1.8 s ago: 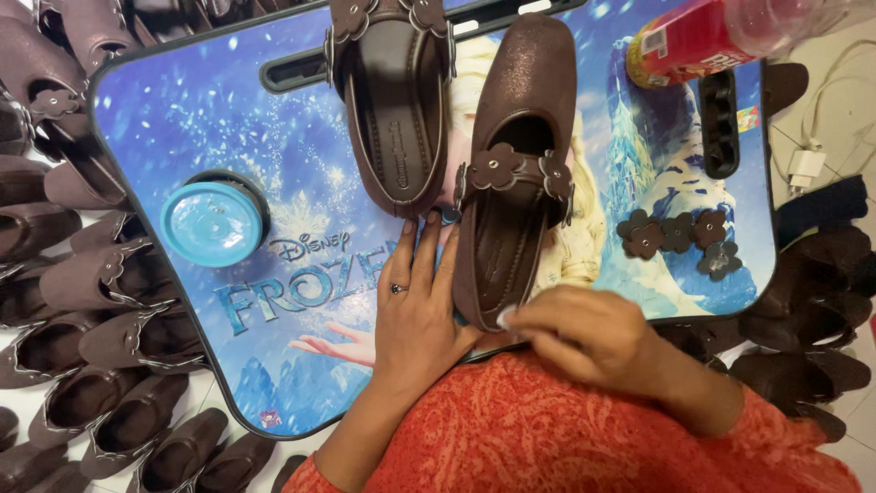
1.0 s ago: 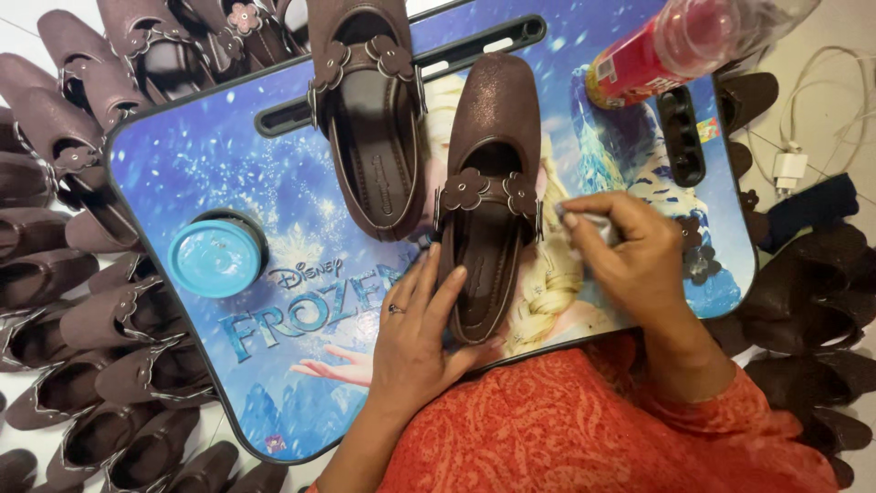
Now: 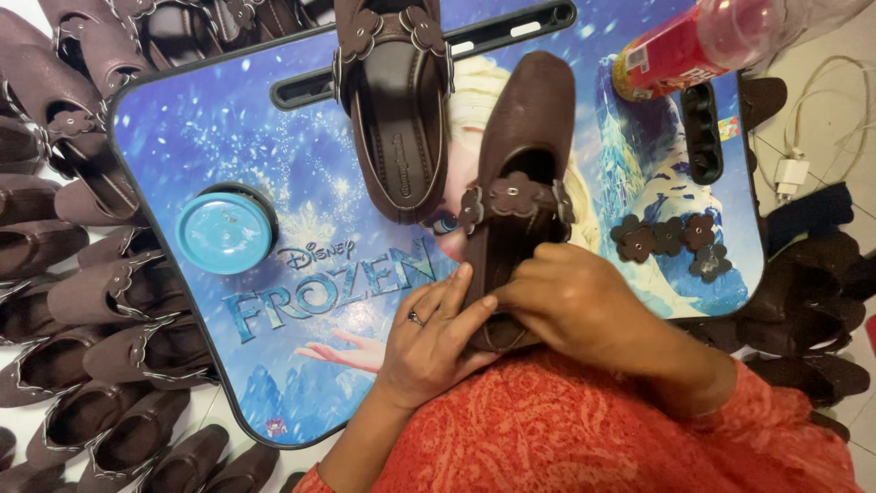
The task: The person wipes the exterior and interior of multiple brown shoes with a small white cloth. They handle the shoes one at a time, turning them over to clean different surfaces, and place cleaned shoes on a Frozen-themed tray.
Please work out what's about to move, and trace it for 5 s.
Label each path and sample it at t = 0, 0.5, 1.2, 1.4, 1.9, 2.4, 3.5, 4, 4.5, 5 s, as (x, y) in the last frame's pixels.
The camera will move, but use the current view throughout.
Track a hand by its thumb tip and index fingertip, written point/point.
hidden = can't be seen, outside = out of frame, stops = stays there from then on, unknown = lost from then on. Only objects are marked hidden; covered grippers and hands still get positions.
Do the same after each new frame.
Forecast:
brown flower-strap shoe: (517, 199) (509, 205) (515, 206) (521, 207) (568, 217) (572, 216) (570, 272) (533, 223) (532, 211) (526, 207)
small white cloth: (757, 144) outside outside outside outside (825, 110) outside outside (669, 126) (566, 148)
plastic bottle with red label and yellow cap: (719, 41) (719, 41) (715, 31) (711, 31) (725, 63) (705, 64) (730, 34) (764, 24) (774, 16) (774, 16)
left hand: (498, 345)/(481, 291) (462, 300)/(426, 244) (484, 256)/(450, 227) (499, 257)/(456, 228) (578, 293)/(504, 209) (559, 278)/(521, 207) (541, 319)/(538, 248) (507, 299)/(465, 216) (511, 290)/(450, 207) (509, 290)/(451, 204)
right hand: (514, 310)/(505, 300) outside outside outside outside outside outside outside (678, 134)/(691, 107) (567, 168)/(562, 148)

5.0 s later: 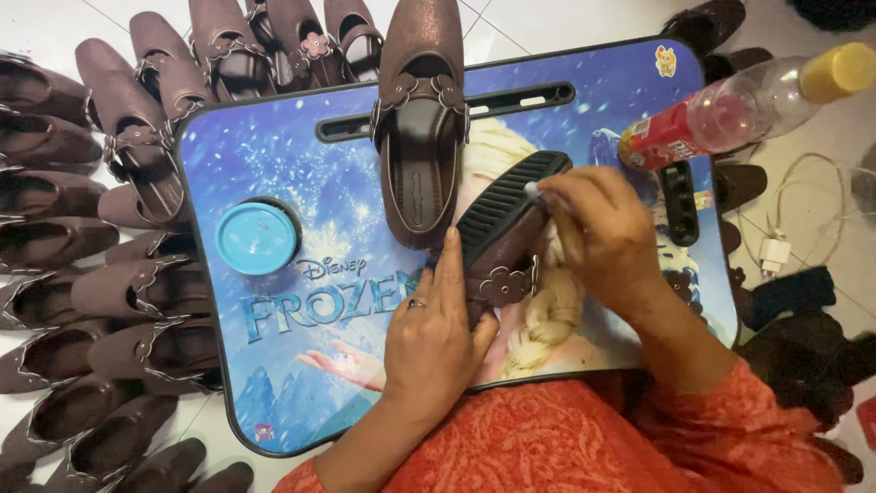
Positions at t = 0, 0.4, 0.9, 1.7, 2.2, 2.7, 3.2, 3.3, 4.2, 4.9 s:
brown flower-strap shoe: (504, 240) (507, 239) (504, 234) (553, 108) (538, 99) (515, 103) (493, 105) (488, 102) (475, 93) (477, 91)
brown flower-strap shoe: (420, 116) (420, 116) (420, 116) (420, 116) (420, 116) (406, 112) (406, 101) (402, 102) stops
small white cloth: (541, 194) (571, 163) (506, 260) (625, 280) (572, 264) (545, 245) (514, 224) (513, 158) (454, 109) (443, 125)
left hand: (486, 316)/(440, 230) (484, 312)/(432, 228) (482, 314)/(427, 227) (551, 127)/(516, 109) (483, 220)/(446, 155) (454, 240)/(454, 193) (443, 240)/(442, 184) (478, 249)/(471, 193) (490, 262)/(482, 207) (487, 258)/(480, 210)
right hand: (541, 211)/(537, 194) (572, 179)/(567, 167) (535, 251)/(526, 243) (615, 276)/(629, 264) (570, 273)/(577, 257) (515, 261)/(508, 242) (522, 234)/(512, 215) (512, 167)/(513, 153) (464, 119)/(455, 102) (465, 139)/(448, 125)

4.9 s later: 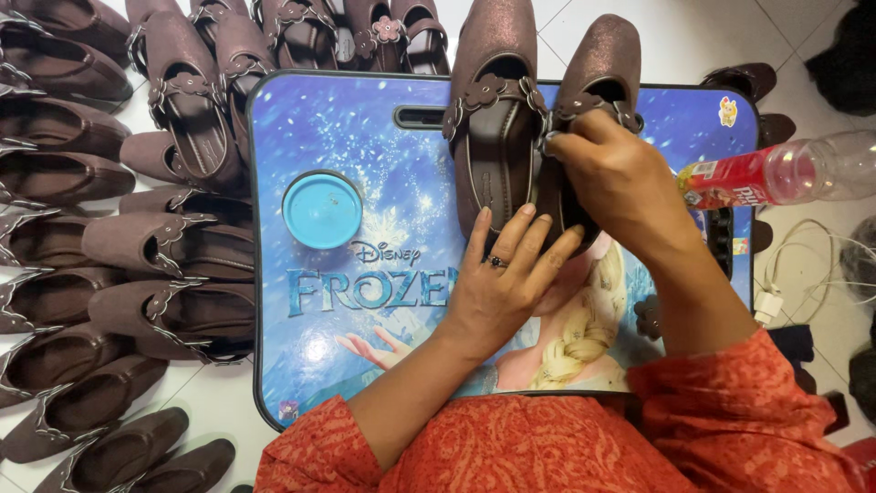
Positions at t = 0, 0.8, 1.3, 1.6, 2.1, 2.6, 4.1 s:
brown flower-strap shoe: (593, 116) (585, 128) (603, 126) (488, 206) (143, 434) (210, 410) hidden
brown flower-strap shoe: (495, 110) (510, 102) (525, 98) (400, 118) (115, 491) (229, 428) hidden
small white cloth: (550, 141) (628, 248) (611, 262) (612, 260) (470, 337) (443, 340) (562, 374)
left hand: (564, 276)/(575, 229) (590, 196)/(553, 180) (575, 128)/(572, 134) (462, 174)/(424, 165) (192, 451)/(213, 474) (240, 403)/(255, 415) unknown
right hand: (569, 159)/(556, 143) (625, 245)/(631, 235) (612, 249)/(613, 242) (609, 245)/(609, 241) (468, 327)/(470, 325) (444, 337)/(441, 333) (562, 379)/(556, 367)

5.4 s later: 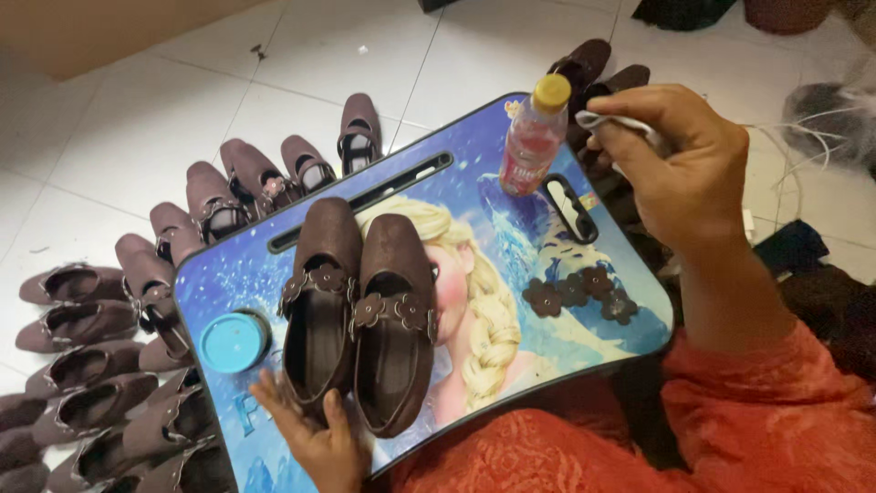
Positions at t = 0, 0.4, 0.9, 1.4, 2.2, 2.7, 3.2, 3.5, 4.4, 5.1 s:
brown flower-strap shoe: (394, 322) (394, 322) (394, 322) (394, 322) (394, 322) (395, 305) (420, 306) (415, 307) (401, 307) (398, 309)
small white cloth: (612, 126) (577, 80) (559, 92) (666, 216) (524, 114) (432, 312) (418, 306) (403, 307) (392, 324) (408, 334)
plastic bottle with red label and yellow cap: (534, 137) (531, 132) (528, 135) (634, 182) (504, 156) stops
left hand: (329, 396)/(263, 383) (293, 390)/(240, 383) (301, 388)/(256, 374) (314, 374)/(249, 362) (352, 396)/(324, 379) (406, 308)/(416, 325) (406, 314)/(435, 322) (392, 305)/(424, 307) (373, 304)/(409, 300) (360, 302)/(398, 301)
right hand: (596, 134)/(593, 118) (562, 81)/(561, 58) (536, 109)/(553, 73) (696, 155)/(666, 148) (541, 145)/(522, 121) (441, 315)/(429, 297) (435, 320)/(423, 304) (415, 321)/(397, 310) (411, 324)/(395, 310) (429, 329)/(420, 319)

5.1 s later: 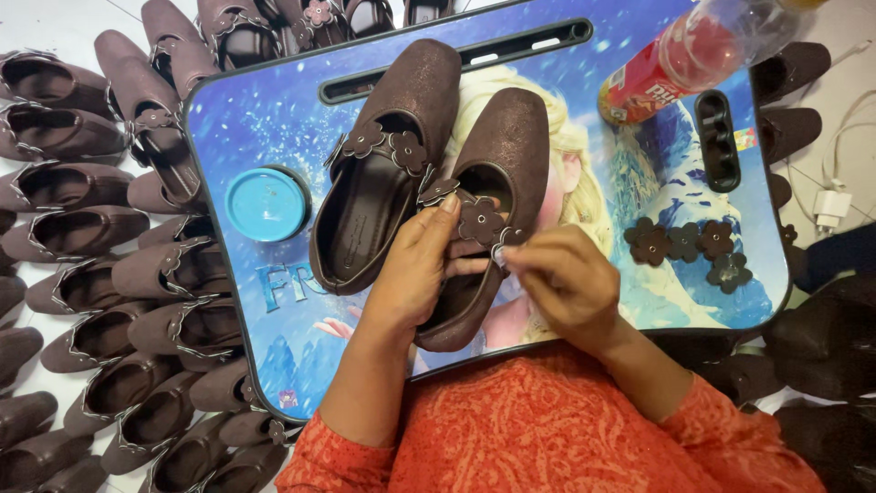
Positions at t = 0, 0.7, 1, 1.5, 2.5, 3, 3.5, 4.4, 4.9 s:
brown flower-strap shoe: (485, 219) (531, 244) (522, 260) (524, 261) (530, 226) (526, 255) (532, 243) (540, 267) (515, 297)
small white cloth: (502, 255) (580, 173) (570, 173) (528, 208) (498, 265) (605, 165) (588, 183) (648, 165) (608, 265)
left hand: (448, 201)/(487, 210) (513, 308)/(503, 279) (458, 290)/(443, 254) (479, 282)/(473, 236) (502, 302)/(447, 246) (505, 310)/(458, 255) (502, 307)/(455, 249) (501, 345)/(437, 256) (514, 331)/(483, 249)
right hand: (528, 255)/(526, 241) (592, 184)/(590, 170) (574, 189)/(576, 173) (538, 218)/(536, 204) (521, 264)/(517, 247) (581, 163)/(585, 154) (597, 172)/(599, 166) (651, 167)/(640, 159) (625, 245)/(611, 236)

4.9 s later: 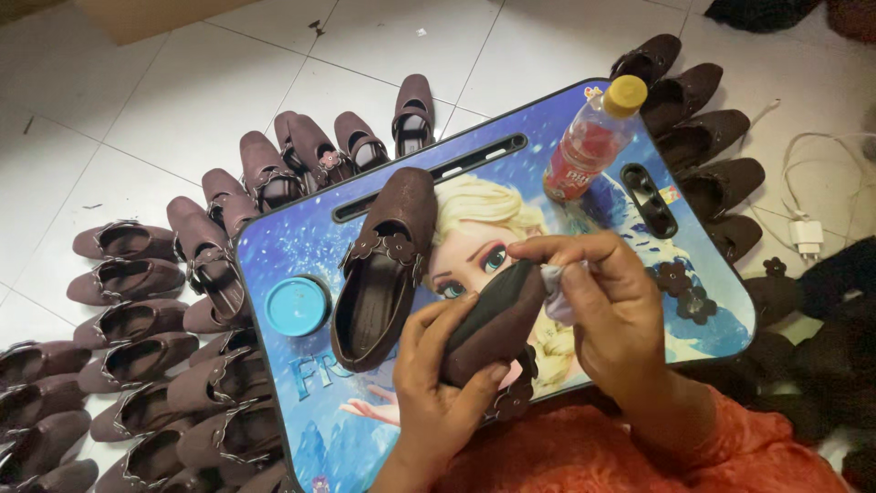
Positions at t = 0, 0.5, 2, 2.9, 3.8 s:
brown flower-strap shoe: (493, 329) (493, 333) (504, 266) (502, 243) (499, 261)
small white cloth: (556, 290) (550, 292) (563, 345) (548, 335) (555, 330)
left hand: (504, 363)/(466, 299) (486, 353)/(461, 304) (458, 350)/(438, 322) (404, 395)/(398, 382) (550, 380)/(522, 361)
right hand: (564, 273)/(552, 268) (554, 279)/(554, 267) (557, 371)/(549, 329) (548, 374)/(530, 323) (564, 335)/(560, 325)

